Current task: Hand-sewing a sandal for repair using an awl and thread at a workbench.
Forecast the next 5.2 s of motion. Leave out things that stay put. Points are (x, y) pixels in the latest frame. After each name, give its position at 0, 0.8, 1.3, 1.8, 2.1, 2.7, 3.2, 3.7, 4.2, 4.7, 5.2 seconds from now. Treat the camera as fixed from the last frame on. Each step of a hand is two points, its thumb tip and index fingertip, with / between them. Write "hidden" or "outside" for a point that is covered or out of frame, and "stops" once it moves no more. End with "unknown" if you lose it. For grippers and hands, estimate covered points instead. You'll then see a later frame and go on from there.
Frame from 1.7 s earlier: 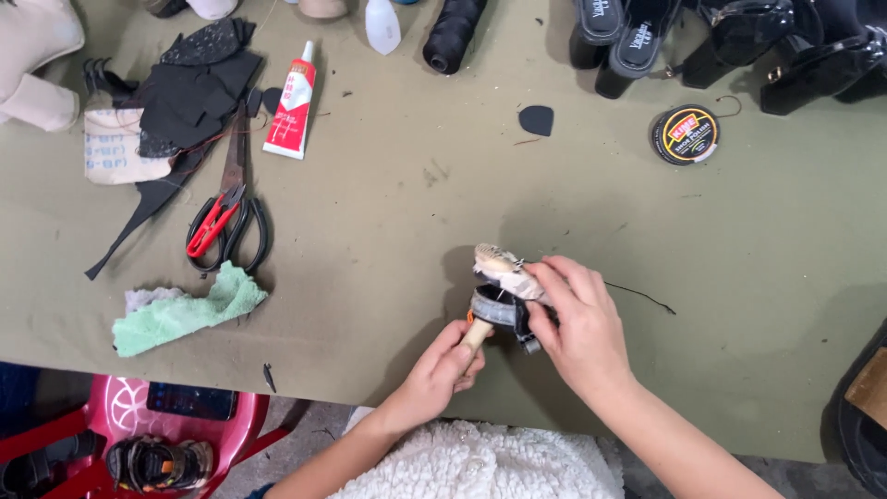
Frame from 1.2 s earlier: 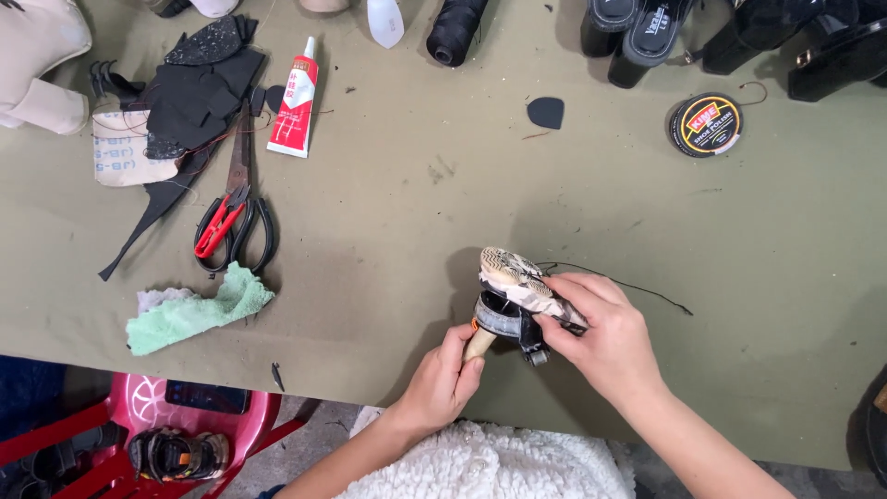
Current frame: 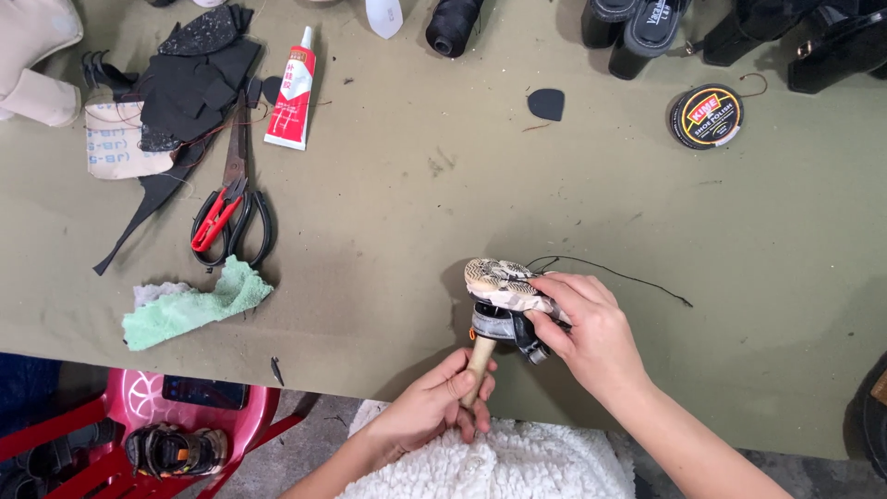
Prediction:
child's black sandal with orange details and camouflage sole: (507, 302) (519, 292) (523, 274) (533, 268) (556, 267) (567, 269) (560, 286) (578, 272) (540, 301) (532, 298) (531, 296)
wooden-handled awl: (481, 355) (479, 337) (480, 312) (490, 316) (510, 313) (519, 316) (507, 335) (517, 325) (470, 313) (429, 256) (448, 240)
left hand: (479, 374)/(491, 369) (483, 373)/(470, 364) (478, 339)/(467, 345) (504, 348)/(486, 347) (509, 336)/(505, 349) (499, 342)/(502, 350) (492, 364)/(481, 354) (490, 353)/(480, 357) (454, 346)/(445, 346) (408, 283)/(403, 270) (420, 257)/(421, 240)
right hand: (531, 314)/(534, 286) (546, 305)/(547, 275) (552, 280)/(551, 246) (543, 275)/(570, 231) (577, 266)/(594, 245) (583, 274)/(603, 253) (575, 295)/(632, 285) (596, 278)/(648, 270) (562, 254)/(570, 256) (585, 254)/(586, 249) (551, 271)/(546, 260)

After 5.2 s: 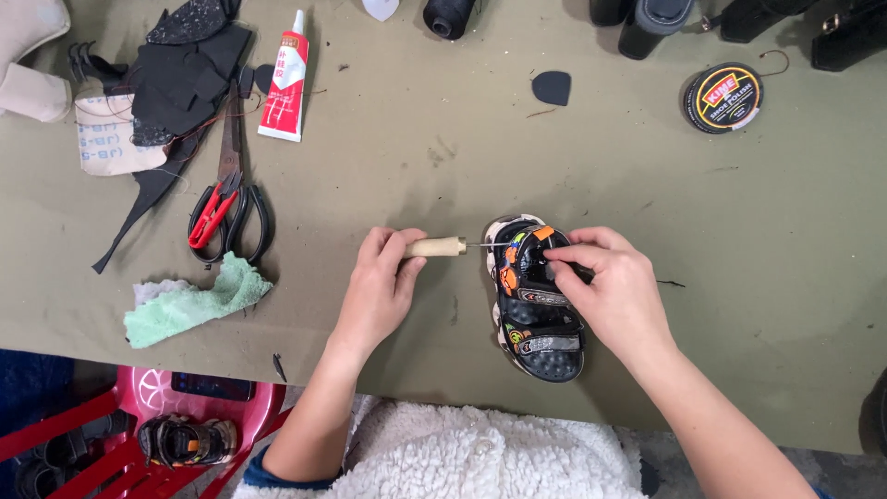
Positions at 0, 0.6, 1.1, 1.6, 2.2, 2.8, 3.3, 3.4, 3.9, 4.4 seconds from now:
wooden-handled awl: (445, 247) (425, 242) (426, 239) (433, 241) stops
left hand: (419, 256)/(420, 239) (415, 264)/(404, 239) (416, 260)/(406, 237) (488, 261)/(496, 241) (504, 260)/(508, 256) (510, 257)/(516, 257) (507, 262)/(515, 262) (505, 261)/(515, 261) (507, 258)/(519, 257) (514, 255)/(514, 246)
right hand: (556, 270)/(551, 259) (548, 257)/(548, 251) (544, 245)/(547, 256) (554, 259)/(552, 252) (552, 259)/(553, 255) (547, 257)/(545, 247) (549, 255)/(543, 248) stops

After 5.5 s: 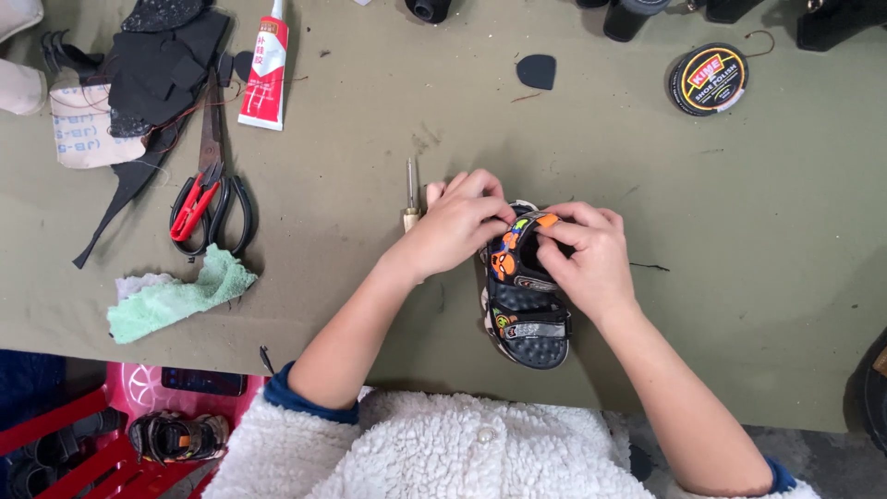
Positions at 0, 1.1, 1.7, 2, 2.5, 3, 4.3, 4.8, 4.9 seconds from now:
left hand: (498, 232)/(504, 229) (507, 218)/(503, 213) (509, 233)/(513, 222) (505, 240)/(512, 227) (512, 227)/(516, 224) (517, 222)/(516, 215) (504, 236)/(515, 221) (531, 243)/(527, 231) (535, 240)/(528, 235)
right hand: (545, 236)/(536, 236) (548, 235)/(537, 235) (545, 233)/(539, 231) (546, 232)/(539, 234) (547, 233)/(539, 233) (545, 231)/(539, 232) (543, 241)/(546, 236) (546, 243)/(550, 238) (552, 240)/(556, 236)

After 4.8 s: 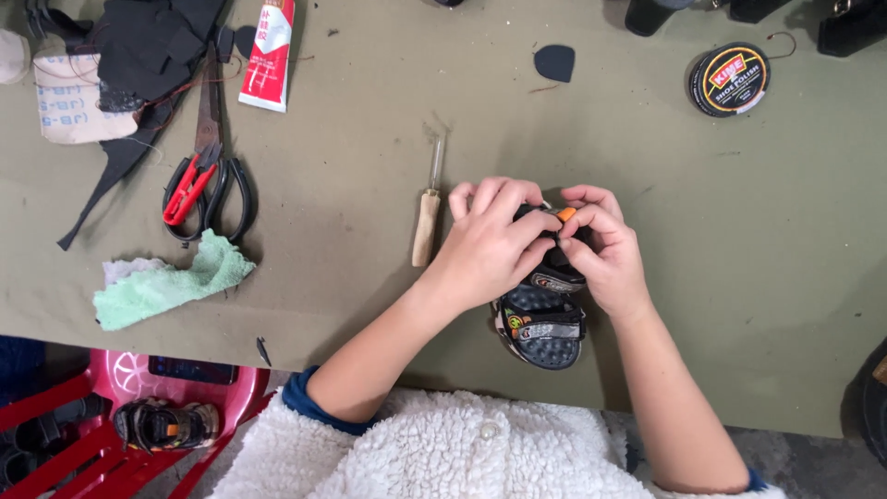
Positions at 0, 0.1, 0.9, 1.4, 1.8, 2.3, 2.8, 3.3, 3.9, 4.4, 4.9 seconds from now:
child's black sandal with orange details and camouflage sole: (542, 288) (543, 296) (544, 302) (543, 300) (542, 294) (547, 270) (509, 288) (505, 288) (501, 285) (460, 285) (456, 288)
length of black sewing thread: hidden hidden (544, 261) (527, 286) (506, 316) (529, 284) (545, 261) (557, 244) (561, 226) (569, 257) (573, 261)
left hand: (548, 244)/(544, 231) (552, 241)/(545, 235) (536, 266)/(523, 273) (528, 306)/(523, 302) (366, 321)/(401, 332) (522, 181)/(539, 171) (486, 178)/(521, 186) (500, 181)/(522, 196) (492, 167)/(510, 198) (476, 167)/(482, 207) (473, 170)/(486, 210)
right hand: (561, 244)/(565, 238) (566, 241)/(570, 237) (539, 267)/(559, 232) (552, 256)/(565, 239) (571, 250)/(575, 240) (575, 238)/(580, 225) (555, 235)/(538, 208) (587, 253)/(572, 252) (656, 241)/(648, 252) (711, 267)/(698, 292) (728, 265)/(713, 276)

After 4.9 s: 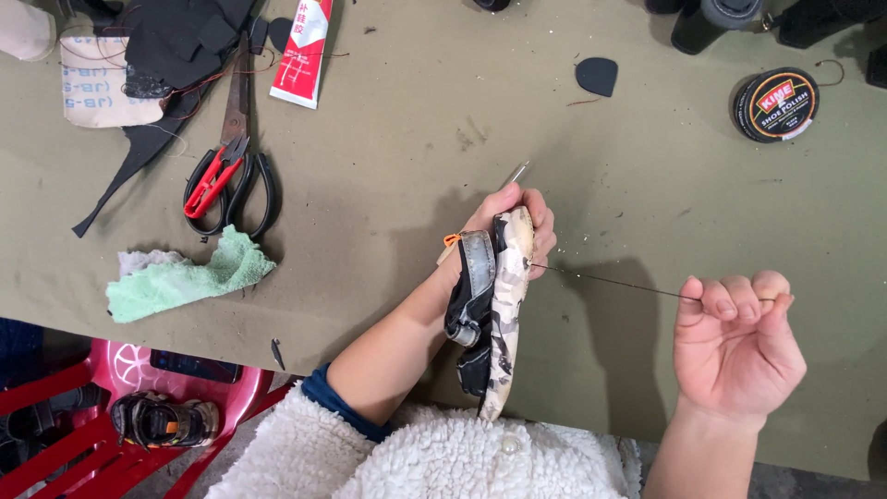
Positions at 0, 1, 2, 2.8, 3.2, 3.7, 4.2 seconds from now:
child's black sandal with orange details and camouflage sole: (493, 305) (533, 294) (632, 255) (650, 241) (649, 242) (611, 247) (531, 254)
length of black sewing thread: (610, 281) (588, 302) (594, 254) (582, 251) (583, 264) (626, 362) (596, 248)
left hand: (520, 183)/(529, 226) (522, 177)/(542, 215) (590, 250)/(578, 262) (566, 241)/(562, 264) (573, 278)/(569, 297) (534, 226)/(559, 186) (502, 203)/(541, 163)
right hand: (780, 298)/(765, 309) (639, 298)/(659, 226) (611, 275)/(631, 248) (641, 250)/(646, 238) (635, 253)/(645, 229) (604, 274)/(628, 240) (532, 300)/(572, 291)

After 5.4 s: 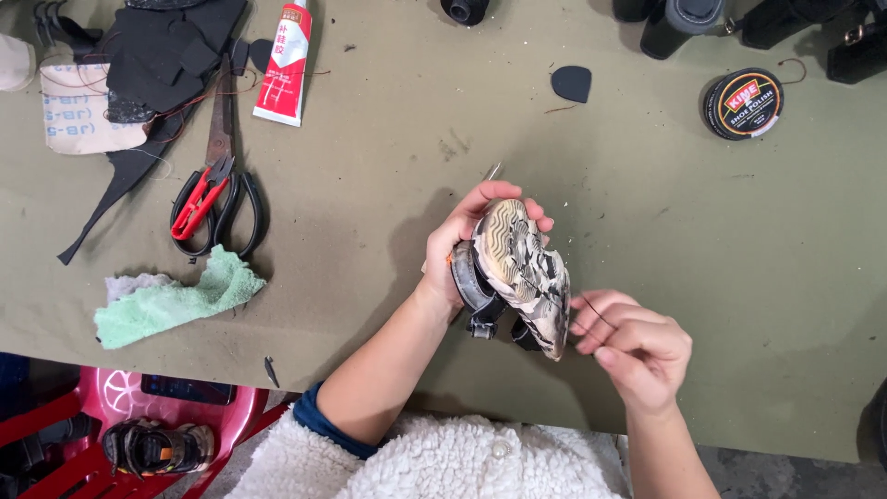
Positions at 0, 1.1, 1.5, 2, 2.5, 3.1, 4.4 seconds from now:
child's black sandal with orange details and camouflage sole: (513, 277) (507, 289) (499, 290) (503, 283) (491, 296) (493, 296) (500, 293)
length of black sewing thread: (593, 309) (528, 274) (523, 282) (521, 288) (494, 312) (496, 316) (509, 290)
left hand: (484, 230)/(516, 195) (469, 228)/(503, 201) (473, 234)/(505, 203) (484, 234)/(519, 205) (470, 228)/(504, 221) (475, 235)/(502, 225) (488, 229)/(524, 218)
right hand: (601, 352)/(603, 363) (580, 293)/(563, 271) (531, 311)/(529, 290) (523, 301)/(528, 290) (506, 327)/(503, 321) (507, 329)/(504, 330) (530, 292)/(524, 247)

